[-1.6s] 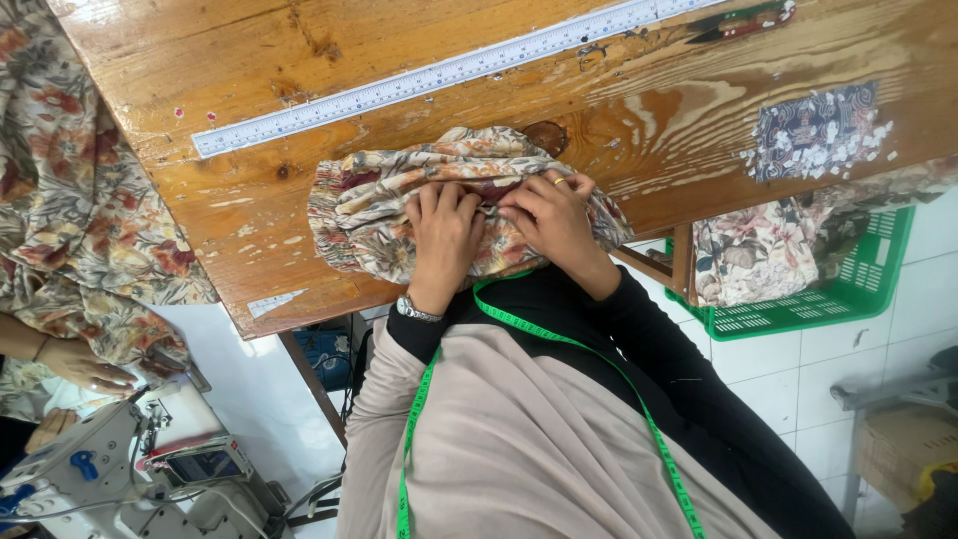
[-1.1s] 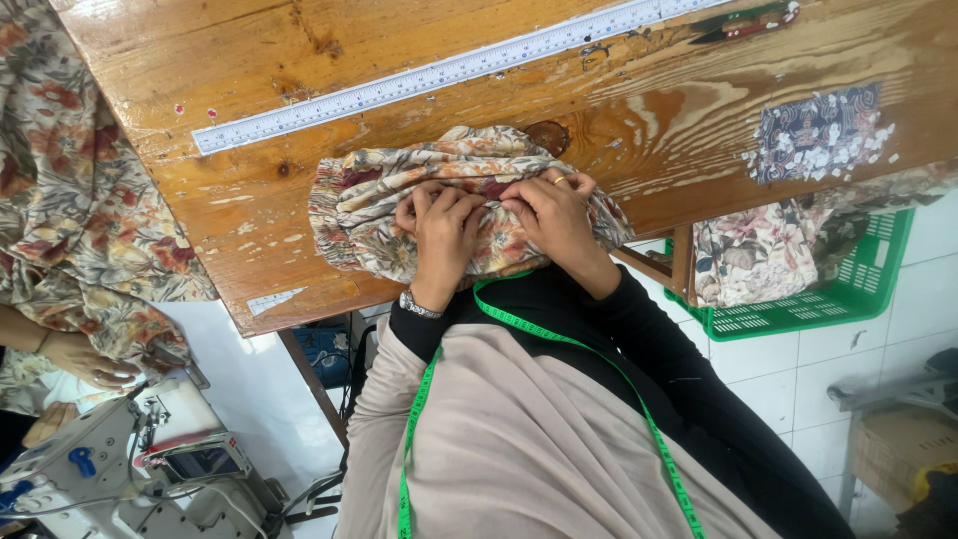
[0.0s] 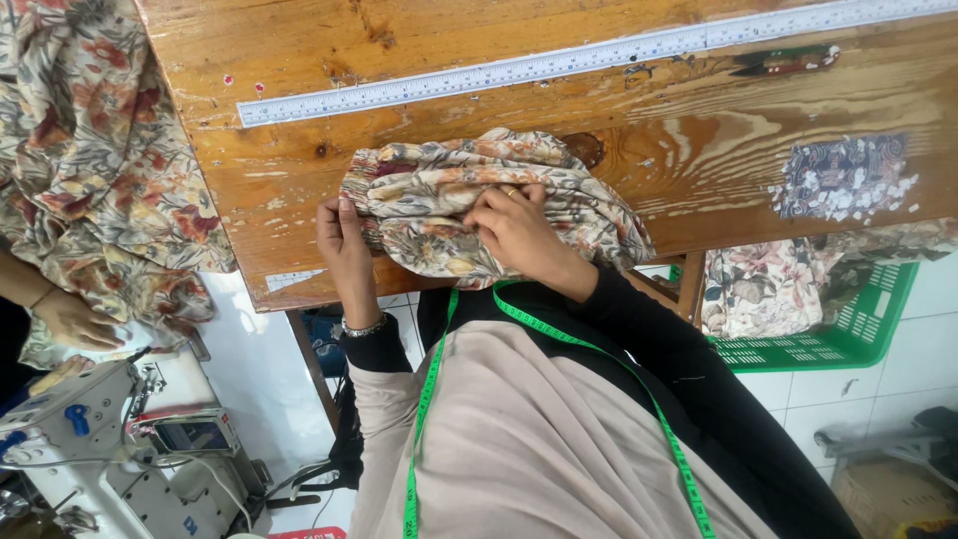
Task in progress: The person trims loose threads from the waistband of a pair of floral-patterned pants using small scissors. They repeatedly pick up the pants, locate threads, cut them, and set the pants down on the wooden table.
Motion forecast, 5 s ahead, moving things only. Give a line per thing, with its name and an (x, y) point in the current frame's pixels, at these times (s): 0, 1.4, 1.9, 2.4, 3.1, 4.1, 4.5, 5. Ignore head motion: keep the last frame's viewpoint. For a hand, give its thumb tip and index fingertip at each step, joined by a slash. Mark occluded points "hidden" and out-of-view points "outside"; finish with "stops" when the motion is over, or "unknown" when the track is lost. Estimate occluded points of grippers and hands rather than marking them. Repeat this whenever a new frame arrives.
left hand: (344, 204)/(355, 209) (349, 196)/(357, 203) (490, 244)/(436, 208) (462, 243)/(476, 244) (502, 257)/(494, 257) (502, 266)/(504, 261) (488, 252)/(496, 245) (460, 243)/(462, 215)
right hand: (480, 228)/(472, 226) (478, 229)/(464, 205) (497, 237)/(465, 214) (484, 234)/(484, 214) (499, 222)/(502, 215) (491, 221)/(491, 221) (500, 230)/(493, 210) (504, 197)/(507, 183)

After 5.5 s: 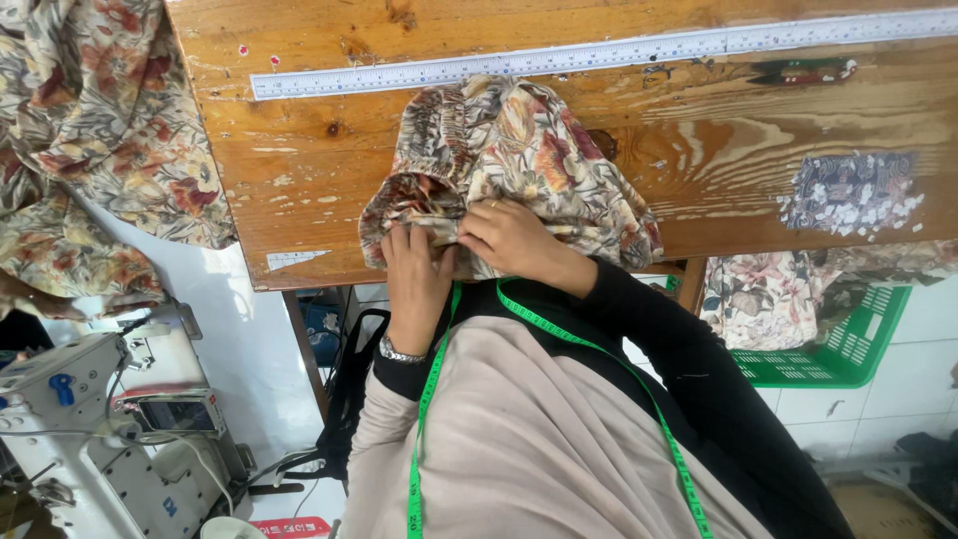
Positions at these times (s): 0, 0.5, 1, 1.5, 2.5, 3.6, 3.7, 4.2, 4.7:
floral-patterned pants: (501, 177) (515, 170) (542, 165) (573, 163) (577, 173) (589, 177) (585, 178) (529, 190) (541, 195)
left hand: (450, 250)/(431, 232) (506, 238)/(482, 223) (494, 229)/(495, 218) (457, 236)/(472, 227) (485, 246)/(502, 250) (507, 265)/(512, 257) (484, 251)/(493, 243) (508, 174)/(515, 160) (507, 200)/(485, 166)
right hand: (457, 240)/(459, 232) (519, 233)/(516, 234) (518, 238)/(527, 215) (535, 241)/(541, 211) (526, 233)/(532, 216) (536, 236)/(540, 214) (535, 278)/(537, 260) (557, 115)/(571, 110) (532, 209)/(550, 179)

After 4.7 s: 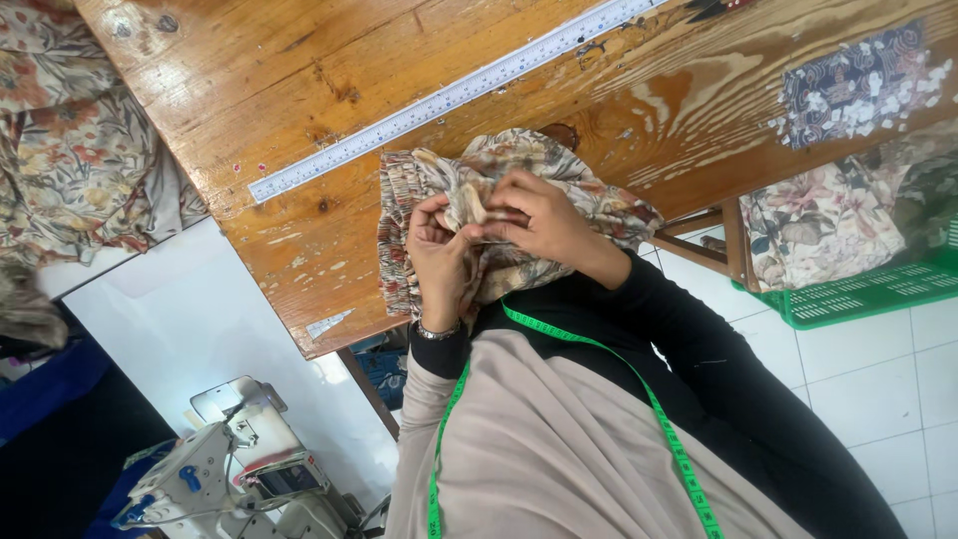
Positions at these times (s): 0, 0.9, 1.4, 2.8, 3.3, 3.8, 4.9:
left hand: (476, 224)/(448, 200) (489, 280)/(491, 270) (504, 295)/(497, 289) (481, 278)/(495, 270) (499, 289)/(498, 288) (488, 291)/(494, 289) (427, 162)/(401, 145)
right hand: (490, 229)/(497, 196) (486, 229)/(491, 237) (492, 242)/(496, 252) (494, 264)/(498, 263) (503, 271)/(504, 273) (499, 274)/(499, 271) (533, 240)/(538, 208)

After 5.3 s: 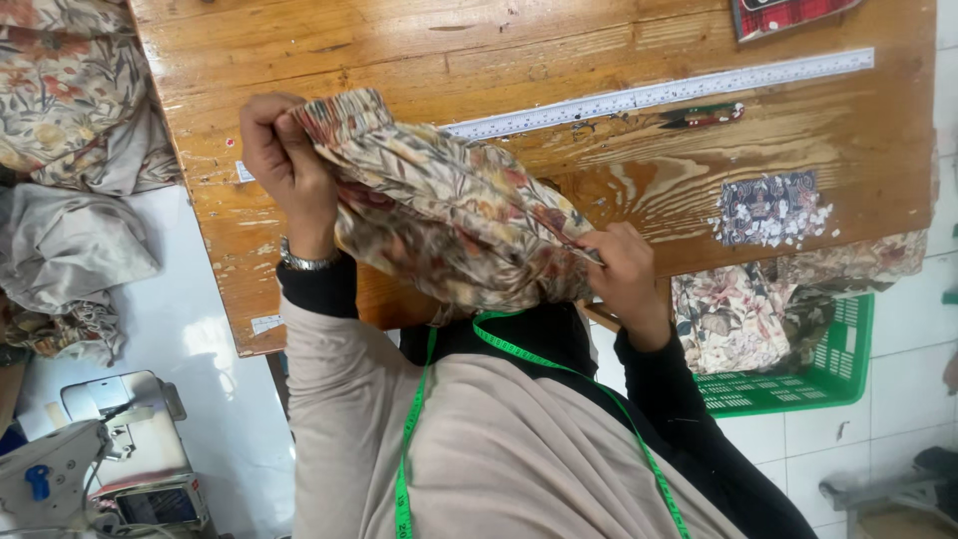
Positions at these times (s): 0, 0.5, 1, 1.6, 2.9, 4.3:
floral-patterned pants: (449, 210) (454, 184) (453, 175) (454, 182) (426, 232) (447, 275)
small dark thread scissors: (700, 115) (700, 115) (700, 115) (679, 115) (488, 251) (519, 276)
left hand: (291, 106)/(302, 111) (381, 150)/(367, 110) (439, 162)/(411, 107) (421, 129)/(376, 111) (390, 262)/(426, 217) (455, 300)/(473, 256)
right hand: (589, 247)/(582, 234) (528, 331)/(511, 314) (544, 282)/(541, 284) (687, 109)/(687, 109) (467, 222)/(470, 221) (455, 244)/(463, 246)

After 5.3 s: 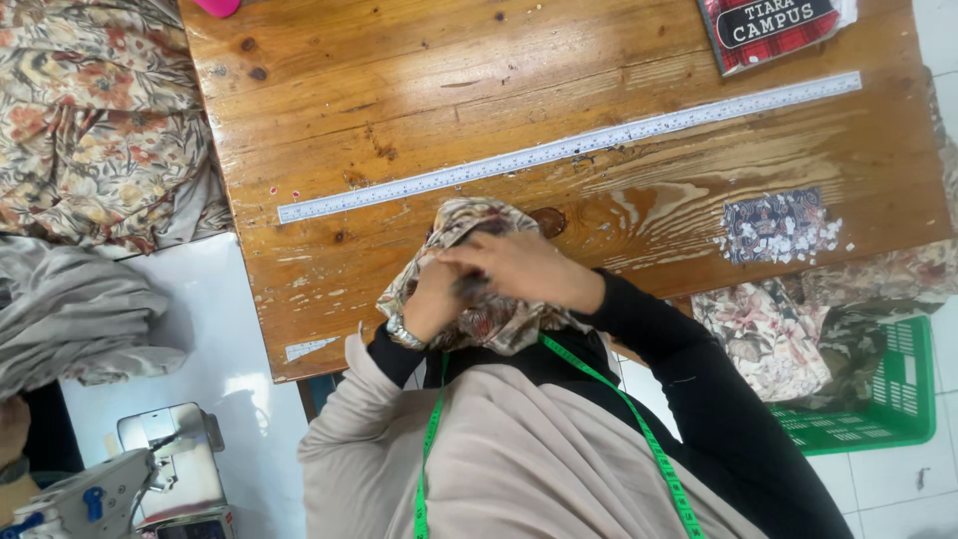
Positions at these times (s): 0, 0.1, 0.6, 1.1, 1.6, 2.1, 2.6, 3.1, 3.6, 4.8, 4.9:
floral-patterned pants: (479, 280) (486, 283) (466, 266) (462, 268) (461, 263) (463, 257) stops
small dark thread scissors: hidden hidden (535, 295) (576, 271) (563, 256) (538, 291) (541, 293) (542, 296) (584, 298) (555, 256) (557, 257)
left hand: (480, 289)/(482, 270) (475, 278)/(472, 275) (487, 302)/(484, 296) (523, 315)/(519, 306) (524, 301)/(521, 290) (517, 294)/(516, 280) (520, 298)/(517, 282) (519, 295)/(516, 283) (507, 316)/(508, 304) (507, 291)/(509, 293) (501, 289)/(505, 292)
right hand: (479, 286)/(457, 252) (501, 248)/(500, 236) (516, 316)/(494, 278) (541, 290)/(544, 285) (524, 268)/(527, 262) (536, 302)/(529, 312) (538, 307)/(525, 294) (542, 308)/(525, 307) (536, 283)/(544, 279) (530, 258)/(537, 239) (559, 255)/(540, 257)

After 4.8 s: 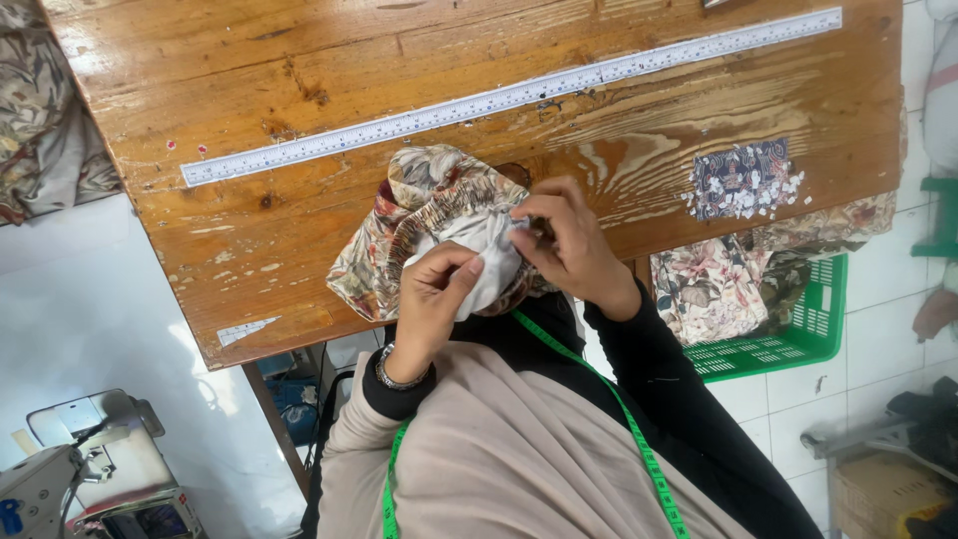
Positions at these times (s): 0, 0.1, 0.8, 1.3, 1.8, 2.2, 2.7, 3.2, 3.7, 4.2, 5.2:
small dark thread scissors: (545, 234) (552, 239) (521, 281) (520, 281) (518, 278) (512, 285) stops
right hand: (516, 234)/(524, 212) (556, 239)/(530, 236) (522, 295)/(501, 293) (522, 297)/(500, 297) (517, 290)/(507, 294) (530, 289)/(506, 309) (529, 282)/(518, 313) (528, 275)/(517, 311) stops

